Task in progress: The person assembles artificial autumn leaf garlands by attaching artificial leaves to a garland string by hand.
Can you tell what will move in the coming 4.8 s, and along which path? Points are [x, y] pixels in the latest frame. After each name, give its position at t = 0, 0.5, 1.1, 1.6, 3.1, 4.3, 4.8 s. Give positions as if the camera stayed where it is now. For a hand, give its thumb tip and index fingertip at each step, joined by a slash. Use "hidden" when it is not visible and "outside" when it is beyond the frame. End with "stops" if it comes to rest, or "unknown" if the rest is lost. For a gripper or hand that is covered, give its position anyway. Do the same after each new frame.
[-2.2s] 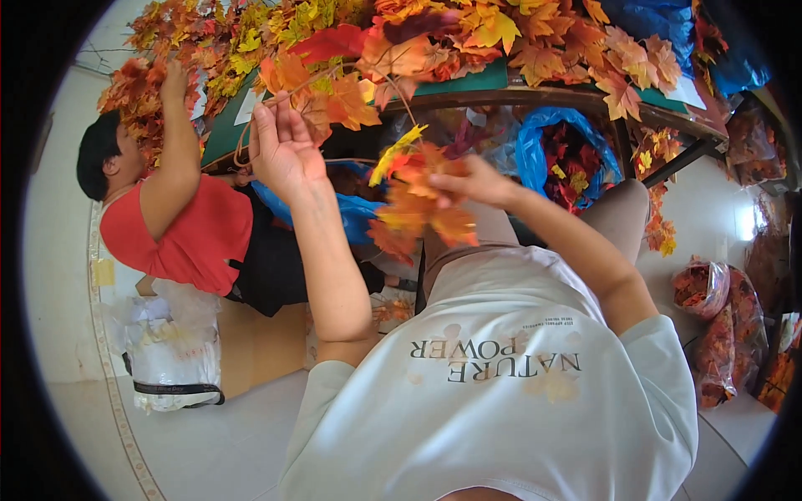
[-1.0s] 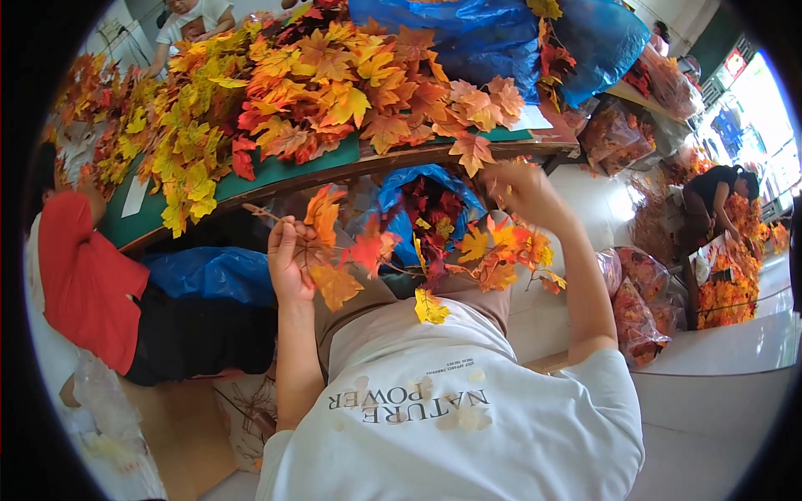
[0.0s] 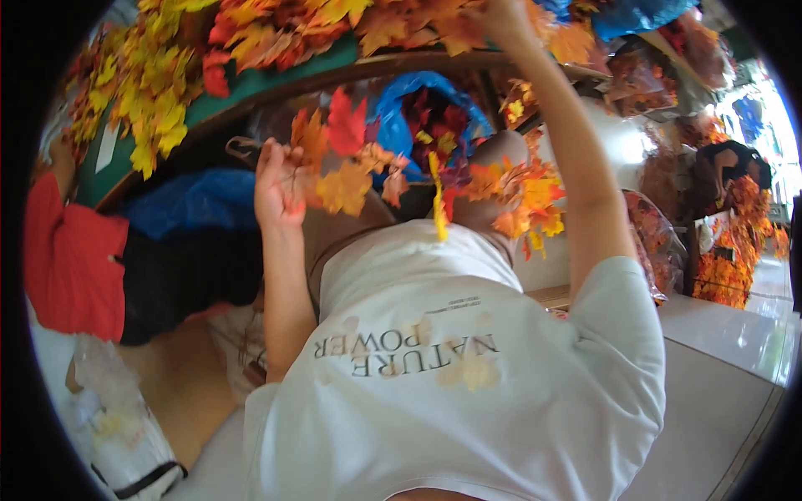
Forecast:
autumn leaf garland: [414, 182] [435, 181] [428, 188] [412, 194] [427, 198] stops
pale peach maple leaf: hidden hidden [542, 34] [413, 58] [400, 124] stops
left hand: [280, 143]/[280, 134] [286, 151]/[285, 143] [323, 157]/[323, 145] [354, 158]/[344, 142] [365, 163]/[351, 133] stops
right hand: [476, 8]/outside [545, 11]/[544, 8] [547, 7]/[544, 3] [453, 77]/[448, 68] [381, 136]/[376, 141] [388, 137]/[380, 140] [379, 146]/[372, 154]

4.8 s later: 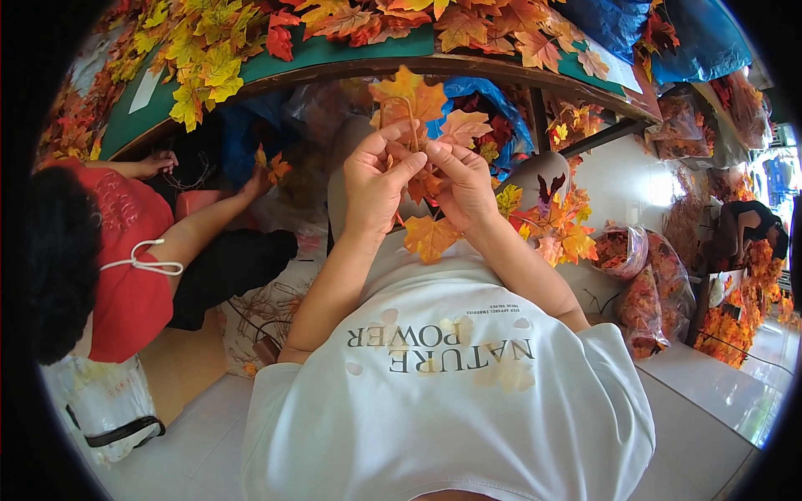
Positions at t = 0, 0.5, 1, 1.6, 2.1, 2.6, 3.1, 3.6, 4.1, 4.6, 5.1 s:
autumn leaf garland: [482, 200] [472, 182] [485, 195] [472, 191] [492, 176] [466, 157] [455, 159] [476, 170] [482, 179] [492, 171] [486, 171]
pale peach maple leaf: [464, 128] [477, 151] hidden hidden hidden hidden hidden hidden hidden hidden hidden
orange-red leaf with brown center: hidden hidden hidden hidden hidden hidden outside [452, 111] [441, 119] [431, 137] [415, 123]
left hand: [425, 154]/[416, 122] [432, 165]/[420, 117] [438, 170]/[409, 103] [376, 127]/[387, 117] [385, 142]/[387, 130] [399, 151]/[402, 138] [402, 151]/[405, 140] [395, 145]/[383, 124] unknown
right hand: [437, 142]/[428, 149] [442, 167]/[440, 172] [430, 145]/[427, 126] [425, 154]/[414, 129] [432, 180]/[412, 157] [390, 5]/outside outside [414, 113]/[409, 111] [414, 126]/[410, 122] [409, 131]/[410, 127] [375, 130]/[380, 131]

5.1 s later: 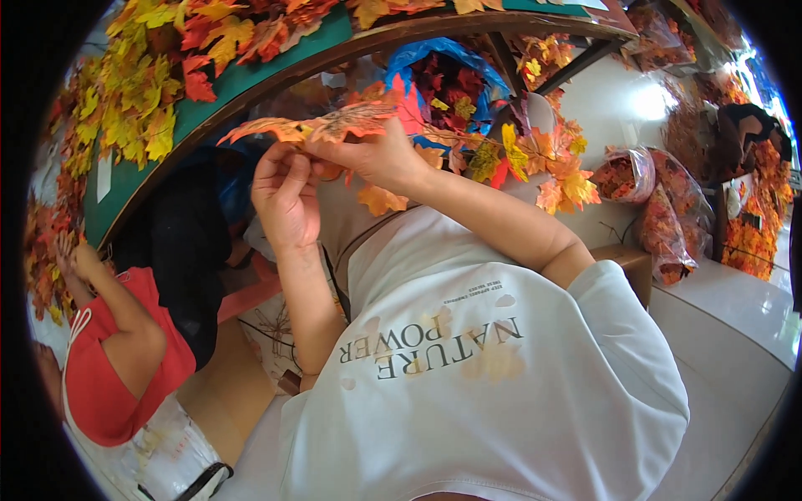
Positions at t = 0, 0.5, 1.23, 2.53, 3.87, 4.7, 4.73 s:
autumn leaf garland: [451, 148] [435, 144] [395, 158] [422, 136] [414, 135] [458, 150] [460, 151]
orange-red leaf with brown center: [353, 121] [364, 124] [268, 113] [296, 116] hidden hidden hidden
left hand: [300, 156]/[292, 140] [314, 152]/[306, 137] [236, 162]/[244, 148] [246, 163]/[255, 154] [277, 183]/[280, 168] [406, 149]/[402, 131] [406, 149]/[403, 135]
right hand: [313, 147]/[320, 144] [342, 148]/[336, 130] [459, 166]/[438, 155] [472, 143]/[459, 122] [451, 120]/[446, 105] stops

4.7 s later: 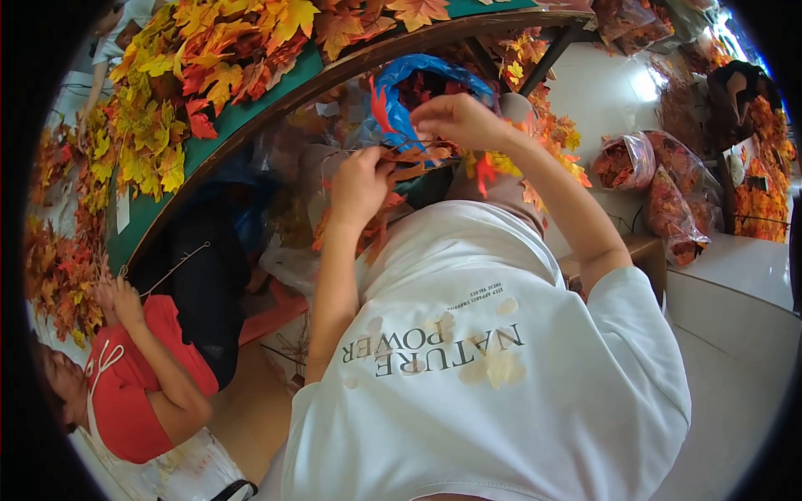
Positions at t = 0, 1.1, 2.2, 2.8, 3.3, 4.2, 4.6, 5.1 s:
autumn leaf garland: [439, 157] [461, 160] [443, 143] [437, 141] [433, 144] [435, 121] [438, 121] [442, 122]
left hand: [389, 162]/[385, 149] [413, 187]/[415, 160] [393, 170]/[357, 118] [388, 183]/[390, 170] [378, 177]/[392, 156] [365, 173]/[368, 151] [367, 180]/[370, 160] [384, 186]/[393, 174]
right hand: [425, 126]/[416, 118] [479, 136]/[470, 138] [446, 122]/[435, 121] [452, 109]/[449, 115] [444, 107]/[454, 96] [412, 140]/[407, 119] [413, 127]/[409, 110] [422, 126]/[424, 120]

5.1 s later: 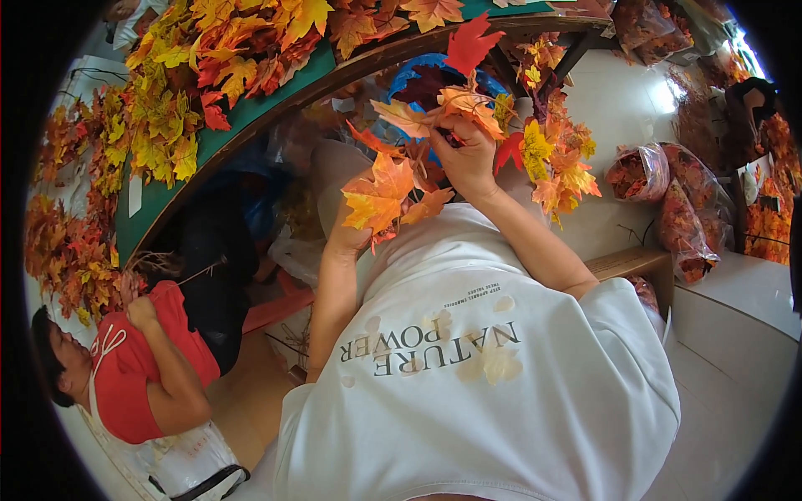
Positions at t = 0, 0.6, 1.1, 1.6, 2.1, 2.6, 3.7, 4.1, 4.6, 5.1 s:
autumn leaf garland: [451, 125] [441, 136] [430, 142] [435, 141] [432, 146] [450, 161] [427, 150] [432, 139] [449, 118] [473, 137]
left hand: [391, 188]/[400, 176] [365, 173]/[373, 150] [369, 178]/[377, 152] [380, 186]/[381, 159] [335, 190]/[344, 163] [329, 194]/[336, 175] [330, 182]/[333, 149] [348, 171]/[344, 141] [376, 207]/[385, 177] [329, 169]/[334, 160]
right hand: [432, 129]/[434, 123] [416, 153]/[420, 146] [483, 93]/[485, 81] [467, 109]/[462, 102] [462, 122]/[448, 104] [562, 102]/[556, 94] [407, 139]/[401, 128] [386, 161]/[379, 146] [431, 109]/[426, 89] [419, 138]/[425, 117]

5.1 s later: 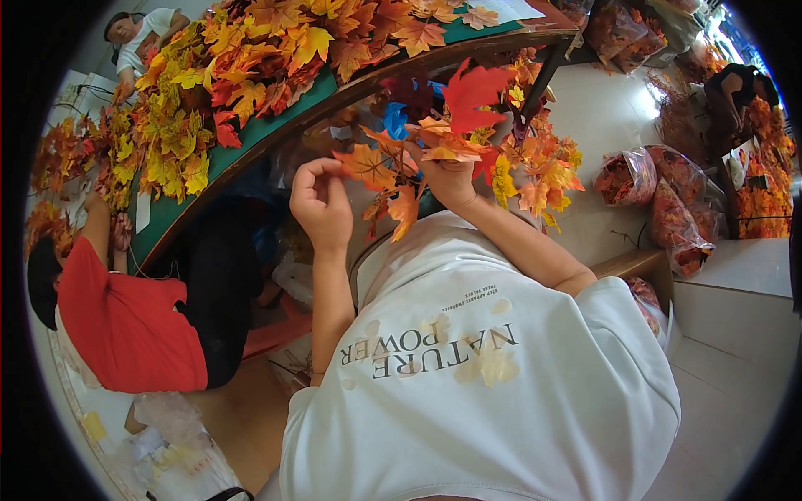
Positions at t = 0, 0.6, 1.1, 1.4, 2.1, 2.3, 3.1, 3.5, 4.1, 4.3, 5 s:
autumn leaf garland: [457, 144] [446, 153] [420, 153] [424, 152] [429, 152] [429, 156] [429, 166] [420, 168] [421, 172] [421, 175] [428, 164]
left hand: [333, 175]/[337, 167] [385, 175]/[385, 182] [371, 185]/[357, 169] [383, 203]/[369, 169] [396, 195]/[378, 169] [402, 186]/[389, 169] [393, 185]/[396, 155] [386, 175]/[375, 143] [387, 179]/[373, 147] [372, 173]/[371, 159] [389, 175]/[393, 172]
right hand: [411, 147]/[415, 129] [397, 174]/[385, 147] [458, 139]/[446, 132] [460, 127]/[446, 117] [463, 126]/[449, 110] [467, 127]/[448, 98] [476, 172]/[479, 164] [391, 183]/[393, 157] [419, 154]/[406, 150] [400, 171]/[395, 161] [395, 183]/[396, 172]

